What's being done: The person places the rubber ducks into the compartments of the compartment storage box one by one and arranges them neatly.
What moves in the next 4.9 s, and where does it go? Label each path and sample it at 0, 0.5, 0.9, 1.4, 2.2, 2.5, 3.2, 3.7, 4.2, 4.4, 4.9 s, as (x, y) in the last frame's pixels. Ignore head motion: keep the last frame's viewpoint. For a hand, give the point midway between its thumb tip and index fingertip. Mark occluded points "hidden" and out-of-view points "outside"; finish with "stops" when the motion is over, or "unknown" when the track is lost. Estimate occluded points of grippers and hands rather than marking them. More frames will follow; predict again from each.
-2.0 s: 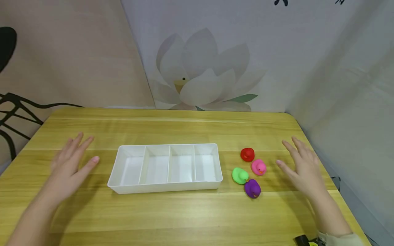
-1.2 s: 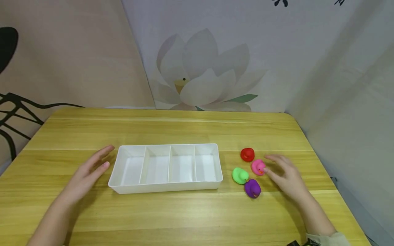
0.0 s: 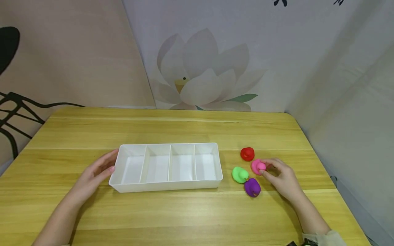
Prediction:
pink rubber duck: (259, 167) (260, 167) (259, 166) (253, 164) (228, 162) (216, 160) (183, 159) (163, 160) (148, 160) (143, 159) (135, 159)
right hand: (257, 167) (257, 166) (258, 166) (250, 165) (225, 164) (213, 162) (179, 161) (158, 161) (144, 159) (139, 158) (130, 158)

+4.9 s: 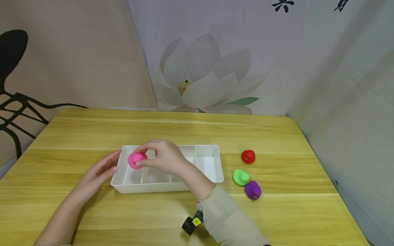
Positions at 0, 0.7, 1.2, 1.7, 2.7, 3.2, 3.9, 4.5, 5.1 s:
pink rubber duck: (137, 160) (134, 162) (134, 167) stops
right hand: (132, 159) (129, 161) (127, 166) (127, 168) (127, 169) (127, 164) (143, 166) (180, 174) (221, 183)

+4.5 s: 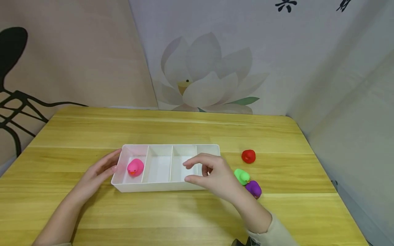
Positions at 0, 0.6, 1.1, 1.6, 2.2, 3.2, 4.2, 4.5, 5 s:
purple rubber duck: (254, 189) (254, 189) (254, 189) (252, 190) (253, 190) (255, 189) (241, 183) (232, 176) (214, 168)
right hand: (181, 173) (221, 182) (244, 187) (250, 189) (251, 191) (252, 191) (238, 185) (229, 178) (209, 170)

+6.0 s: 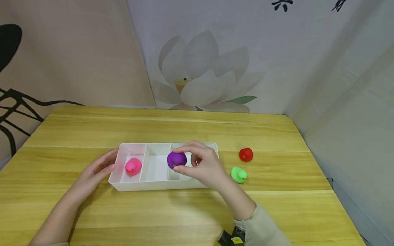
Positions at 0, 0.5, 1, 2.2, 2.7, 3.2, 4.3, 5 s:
purple rubber duck: (177, 161) (166, 159) (158, 157) (158, 165) stops
right hand: (171, 161) (159, 159) (151, 158) (150, 164) (150, 165) (151, 168) (156, 161) (190, 165)

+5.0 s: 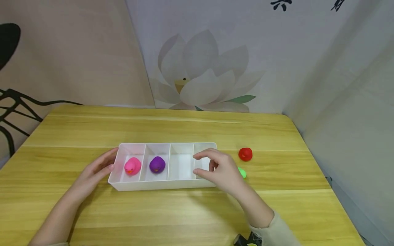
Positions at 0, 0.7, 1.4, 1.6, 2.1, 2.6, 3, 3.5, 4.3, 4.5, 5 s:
green rubber duck: (243, 173) (243, 173) (243, 173) (243, 173) (238, 175) (238, 175) (239, 174) (240, 173) (240, 168) (237, 167) (224, 162)
right hand: (189, 165) (222, 173) (238, 173) (238, 174) (237, 175) (237, 175) (237, 175) (238, 174) (238, 171) (236, 169) (224, 165)

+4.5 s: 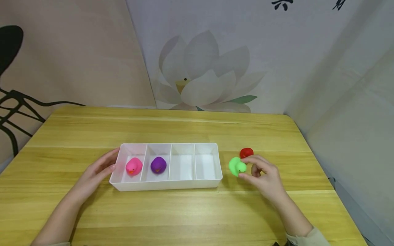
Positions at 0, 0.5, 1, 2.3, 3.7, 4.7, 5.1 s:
green rubber duck: (238, 167) (225, 162) (208, 157) (185, 157) (182, 164) stops
right hand: (237, 170) (225, 165) (207, 160) (180, 159) (177, 163) stops

